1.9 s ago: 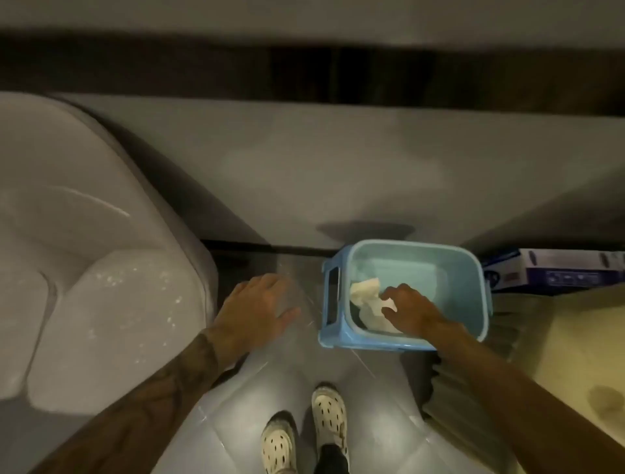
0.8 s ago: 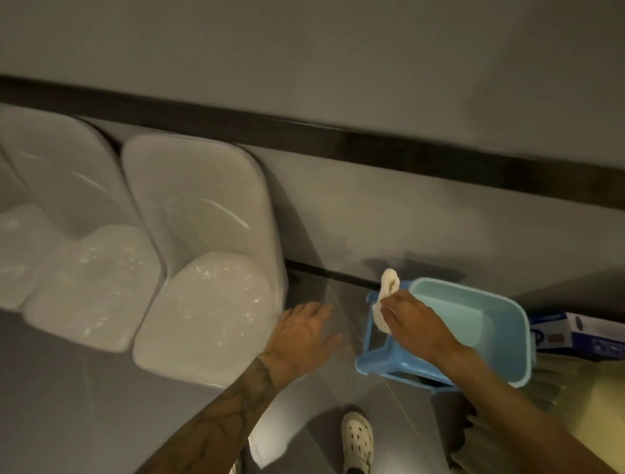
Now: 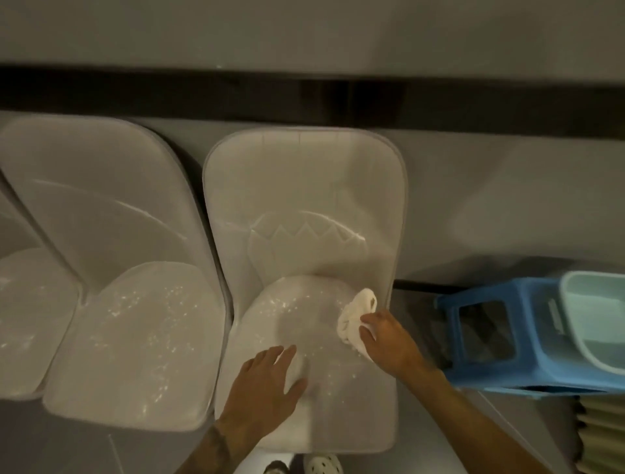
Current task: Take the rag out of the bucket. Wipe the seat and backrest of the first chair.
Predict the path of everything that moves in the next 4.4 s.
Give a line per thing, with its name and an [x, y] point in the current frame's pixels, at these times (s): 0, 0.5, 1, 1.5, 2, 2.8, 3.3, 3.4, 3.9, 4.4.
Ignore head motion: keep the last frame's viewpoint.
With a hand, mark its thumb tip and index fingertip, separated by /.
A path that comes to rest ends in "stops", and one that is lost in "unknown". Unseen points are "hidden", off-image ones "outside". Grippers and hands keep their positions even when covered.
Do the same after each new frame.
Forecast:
white cloth rag: [356, 323] [348, 320] [346, 323] [344, 325] [343, 329] [349, 325] [335, 317] [328, 322] [335, 320] [343, 312]
left hand: [304, 373]/[293, 338] [278, 362]/[271, 342] [254, 337]/[252, 321] [255, 338]/[253, 322] [252, 339]/[250, 328] [254, 340]/[252, 329] [255, 340]/[253, 328] [255, 341]/[254, 326] stops
right hand: [362, 326]/[362, 317] [345, 333]/[347, 317] [340, 337]/[344, 314] [338, 334]/[344, 315] [336, 335]/[346, 320] [340, 326]/[348, 310] [322, 321]/[324, 302] [322, 329]/[322, 309] [328, 327]/[328, 308] [336, 314]/[337, 301]

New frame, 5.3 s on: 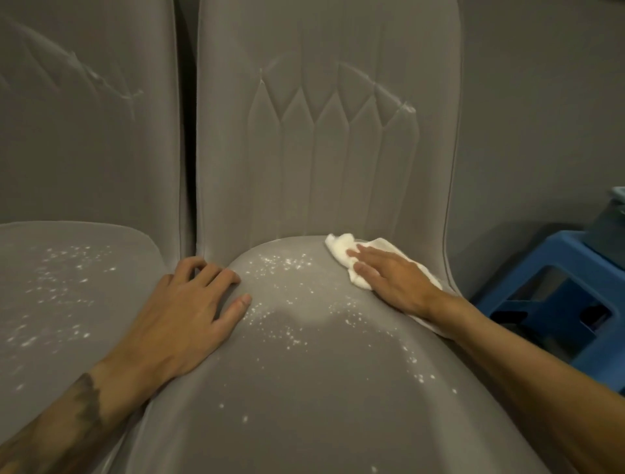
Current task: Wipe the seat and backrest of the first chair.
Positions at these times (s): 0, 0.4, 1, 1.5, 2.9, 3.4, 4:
white cloth rag: [369, 262] [379, 270] [403, 275] [400, 280] [420, 297] [422, 305] [429, 335]
left hand: [244, 296]/[241, 287] [244, 298]/[241, 286] [245, 298]/[239, 287] [247, 299]/[240, 286] [244, 299]/[237, 286] [215, 325]/[216, 289] [214, 325]/[214, 287]
right hand: [357, 264]/[347, 250] [370, 278]/[358, 259] [396, 276]/[384, 261] [391, 286]/[376, 268] [418, 303]/[400, 282] [412, 315]/[397, 291] [423, 338]/[405, 309]

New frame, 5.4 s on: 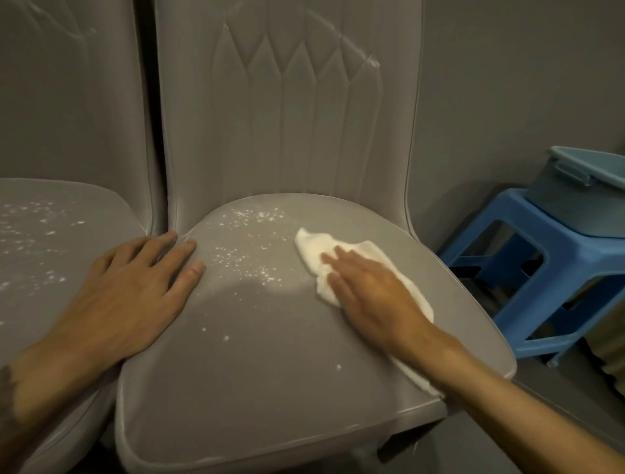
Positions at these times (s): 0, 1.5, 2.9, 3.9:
white cloth rag: [348, 272] [343, 228] [278, 219] [263, 212]
right hand: [333, 274]/[324, 252] [332, 224]/[325, 213] [272, 221]/[262, 209] [249, 207]/[238, 199]

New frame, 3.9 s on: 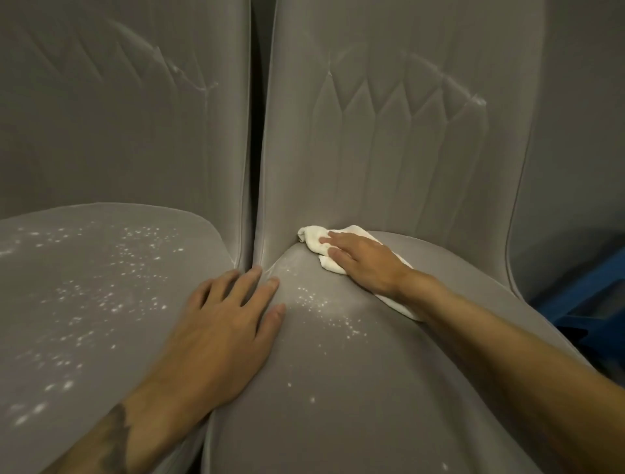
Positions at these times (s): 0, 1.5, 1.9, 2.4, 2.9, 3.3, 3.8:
white cloth rag: [344, 252] [298, 283] [306, 283] [320, 279] [299, 306] [305, 306] [307, 331]
left hand: [276, 305]/[278, 271] [228, 306]/[231, 280] [225, 304]/[231, 275] [227, 304]/[231, 276] [227, 308]/[232, 281] stops
right hand: [331, 247]/[320, 236] [291, 290]/[273, 276] [305, 290]/[286, 275] [308, 283]/[291, 264] [286, 318]/[267, 296] [294, 318]/[274, 295] [302, 345]/[278, 320]

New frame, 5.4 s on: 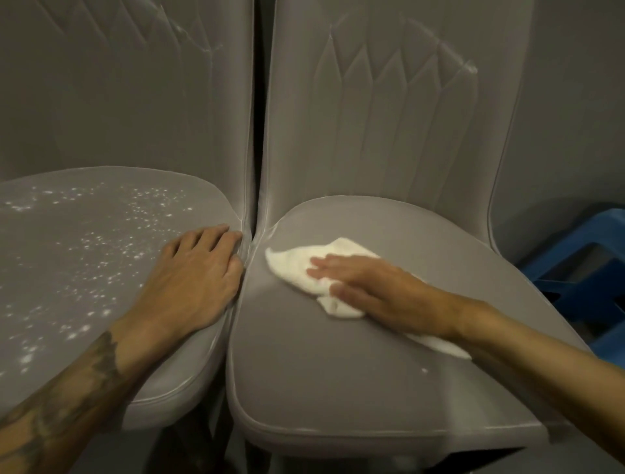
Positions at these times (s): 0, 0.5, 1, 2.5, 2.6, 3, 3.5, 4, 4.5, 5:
white cloth rag: [337, 277] [387, 292] [416, 326] [468, 376] [496, 380] [406, 386] [329, 381] [301, 364] [310, 254] [402, 249]
right hand: [335, 287]/[312, 268] [382, 300]/[359, 275] [403, 335]/[379, 305] [467, 396]/[440, 350] [501, 407]/[468, 358] [406, 422]/[375, 368] [318, 418]/[287, 364] [285, 393]/[252, 348] [280, 256]/[272, 238] [383, 242]/[369, 228]

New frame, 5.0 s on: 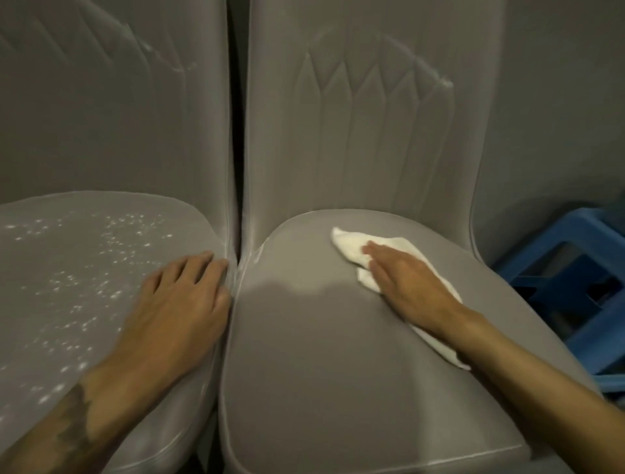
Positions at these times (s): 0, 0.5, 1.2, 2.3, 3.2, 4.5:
white cloth rag: [391, 268] [399, 234] [385, 227] [346, 223] [313, 235] [293, 277]
left hand: [218, 285]/[222, 262] [253, 276]/[249, 261] [248, 280]/[242, 270] [249, 279]/[245, 266] [237, 277]/[240, 259] [219, 293]/[228, 258]
right hand: [371, 263]/[356, 248] [383, 215]/[377, 224] [361, 210]/[355, 213] [327, 208]/[328, 221] [284, 221]/[287, 235] [269, 276]/[256, 279]

